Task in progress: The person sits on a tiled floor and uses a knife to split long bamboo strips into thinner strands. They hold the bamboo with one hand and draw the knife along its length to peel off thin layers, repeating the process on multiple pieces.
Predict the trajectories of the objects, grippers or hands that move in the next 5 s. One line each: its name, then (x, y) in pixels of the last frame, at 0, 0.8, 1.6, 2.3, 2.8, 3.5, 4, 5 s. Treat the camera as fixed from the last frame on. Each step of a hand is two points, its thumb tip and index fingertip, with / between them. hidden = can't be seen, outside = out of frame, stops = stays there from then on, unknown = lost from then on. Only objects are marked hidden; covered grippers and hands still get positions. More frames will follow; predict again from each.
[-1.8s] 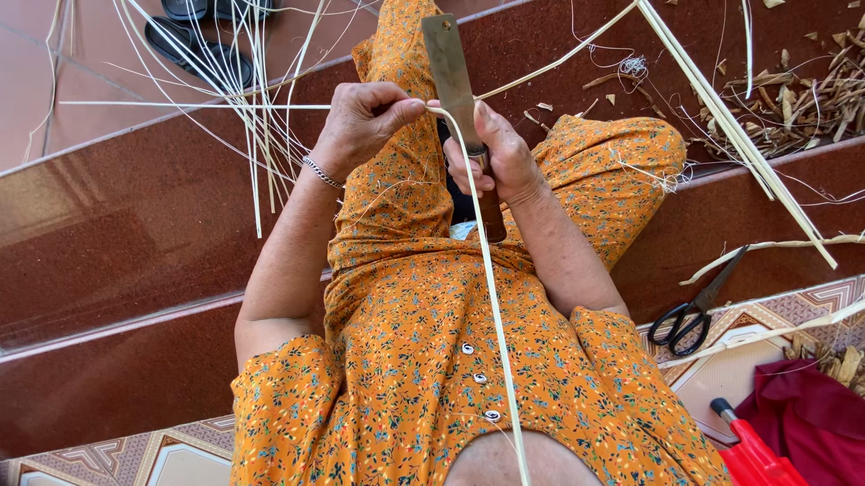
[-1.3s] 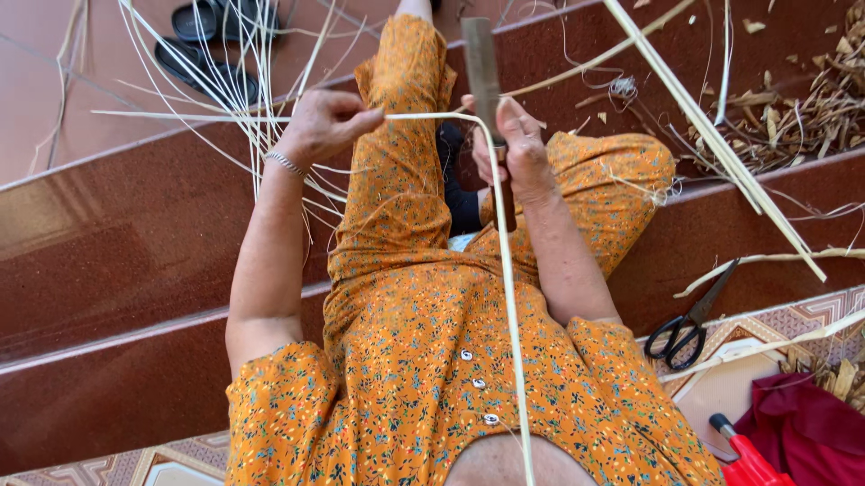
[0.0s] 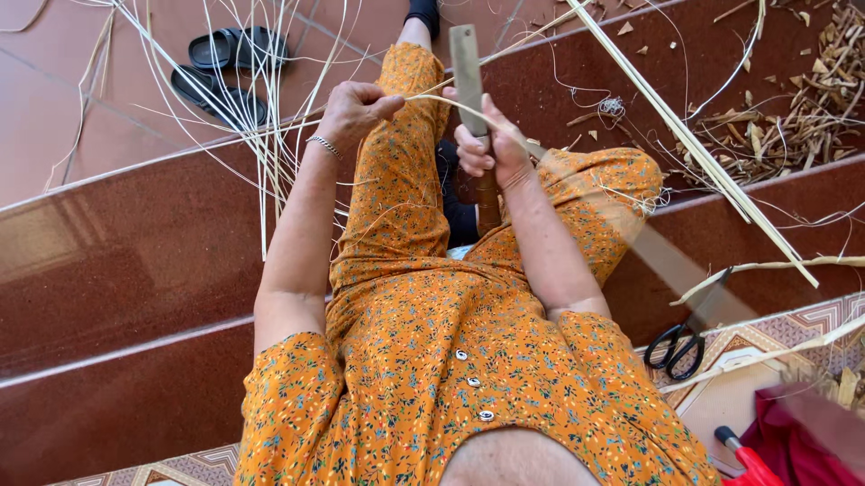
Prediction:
wooden-handled knife: (476, 124) (474, 177) (463, 182) (464, 194) (447, 198) (452, 204) (468, 197) (487, 197)
long thin bamboo strip: (439, 99) (448, 165) (446, 176) (442, 193) (443, 196) (437, 205) (441, 200) (431, 204)
left hand: (399, 101)/(392, 114) (433, 166)/(405, 178) (439, 182)/(420, 187) (428, 199)/(421, 198) (425, 203)/(422, 201) (424, 210)/(420, 206) (413, 212)/(411, 205) (391, 217)/(383, 216)
right hand: (493, 93)/(450, 92) (498, 167)/(437, 161) (487, 179)/(437, 171) (491, 195)/(436, 186) (477, 196)/(435, 189) (479, 203)/(425, 197) (493, 195)/(441, 190) (505, 197)/(440, 192)

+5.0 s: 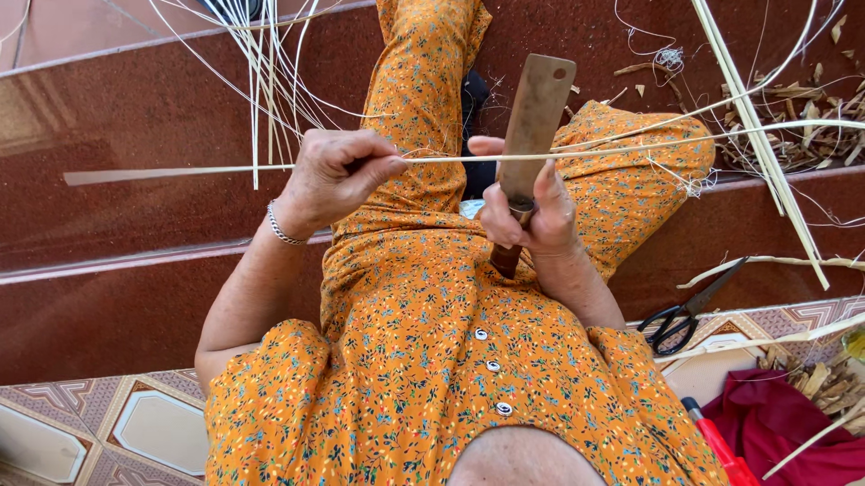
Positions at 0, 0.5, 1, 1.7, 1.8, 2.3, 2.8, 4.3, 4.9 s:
wooden-handled knife: (527, 162) (498, 170) (467, 180) (469, 178) (447, 182) (494, 168) (516, 158) (405, 184) (599, 139)
long thin bamboo strip: (459, 159) (457, 164) (450, 181) (442, 176) (446, 180) (449, 163) (450, 154) hidden (423, 54)
left hand: (410, 167)/(401, 165) (422, 173)/(420, 162) (424, 180)/(417, 174) (417, 180)/(407, 176) (428, 183)/(419, 175) (391, 170)/(385, 168) (385, 172)/(382, 170) unknown
right hand: (551, 166)/(472, 147) (528, 172)/(476, 160) (501, 189)/(441, 171) (492, 183)/(434, 168) (485, 182)/(440, 171) (528, 165)/(461, 147) (538, 154)/(475, 142) (399, 177)/(384, 172) (629, 119)/(573, 99)

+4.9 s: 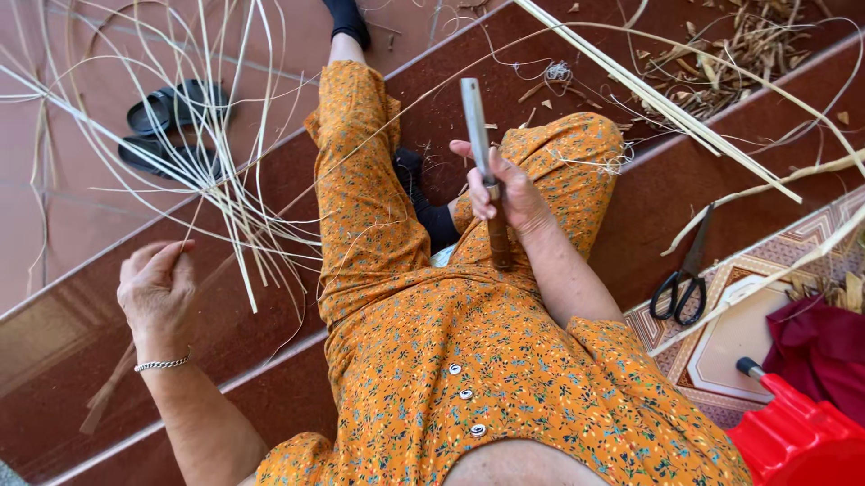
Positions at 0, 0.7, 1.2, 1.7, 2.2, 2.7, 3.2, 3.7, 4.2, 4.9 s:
wooden-handled knife: (487, 173) (445, 148) (361, 145) (348, 171) (346, 241) (373, 197) (378, 188) (398, 181) (439, 149) (396, 189)
long thin bamboo strip: (324, 173) (312, 178) (280, 231) (284, 249) (317, 228) (320, 233) (319, 226) (352, 211) (337, 208) (372, 181)
left hand: (187, 255)/(189, 247) (201, 337)/(205, 323) (182, 422)/(184, 407) (202, 376)/(174, 348) (310, 252)/(315, 246) (282, 303)/(290, 301) (263, 309)/(265, 290) (340, 238)/(343, 230) (241, 306)/(246, 295) (373, 196)/(368, 181)
right hand: (497, 149)/(453, 151) (452, 128)/(407, 109) (358, 134)/(316, 103) (345, 178)/(326, 148) (350, 238)/(320, 213) (372, 194)/(351, 174) (377, 184)/(358, 158) (395, 179)/(375, 158) (438, 135)/(419, 111) (397, 188)/(387, 161)

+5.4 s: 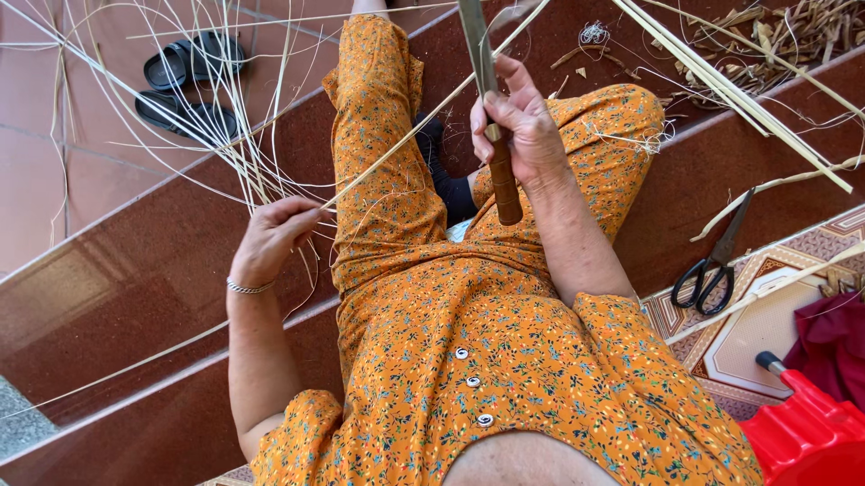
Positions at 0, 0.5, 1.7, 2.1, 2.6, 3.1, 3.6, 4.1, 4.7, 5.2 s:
wooden-handled knife: (488, 105) (419, 161) (458, 137) (493, 119) (606, 98) (445, 161) (425, 186) (429, 182) (459, 148) (472, 137)
long thin bamboo strip: (378, 162) (382, 170) (370, 196) (344, 200) (310, 191) (379, 176) (389, 176) (394, 180) (390, 190) (398, 177)
left hand: (315, 215)/(324, 214) (397, 173)/(395, 157) (354, 215)/(359, 207) (319, 223)/(324, 213) (299, 210)/(303, 201) (372, 184)/(369, 179) (388, 180)/(383, 180) (391, 187)/(387, 186) (377, 201)/(375, 205) (394, 204)/(391, 186)
right hand: (491, 94)/(485, 62) (425, 167)/(417, 132) (463, 142)/(465, 120) (489, 116)/(495, 100) (616, 48)/(607, 42) (447, 161)/(428, 127) (427, 187)/(413, 150) (432, 183)/(417, 159) (466, 144)/(458, 125) (472, 140)/(466, 116)

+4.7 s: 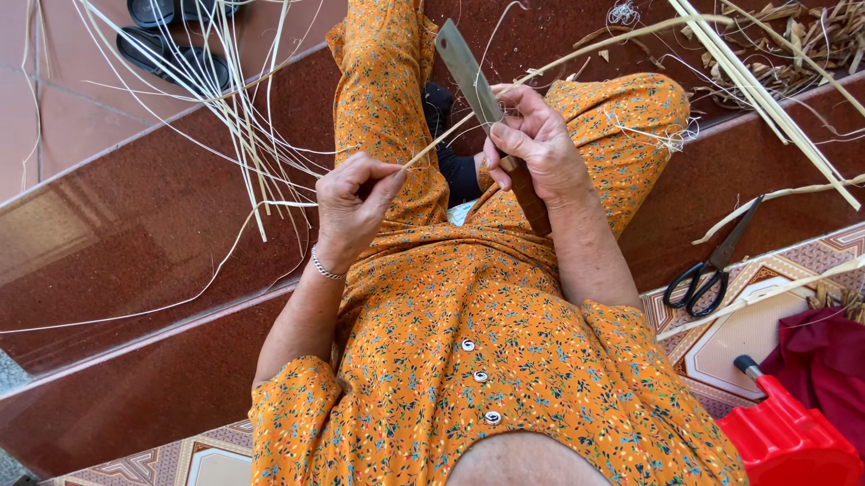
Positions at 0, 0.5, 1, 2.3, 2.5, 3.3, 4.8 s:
wooden-handled knife: (492, 124) (509, 113) (577, 103) (594, 83) (585, 75) (585, 72) outside
long thin bamboo strip: (412, 161) (422, 147) (409, 147) (170, 295) hidden hidden hidden
left hand: (397, 172)/(394, 175) (414, 176)/(413, 156) (397, 153)/(399, 154) (208, 120)/(203, 108) unknown
right hand: (501, 121)/(495, 98) (509, 116)/(505, 89) (578, 72)/(570, 54) (604, 49)/(590, 42) (596, 45)/(587, 36) (593, 40)/(583, 32) outside

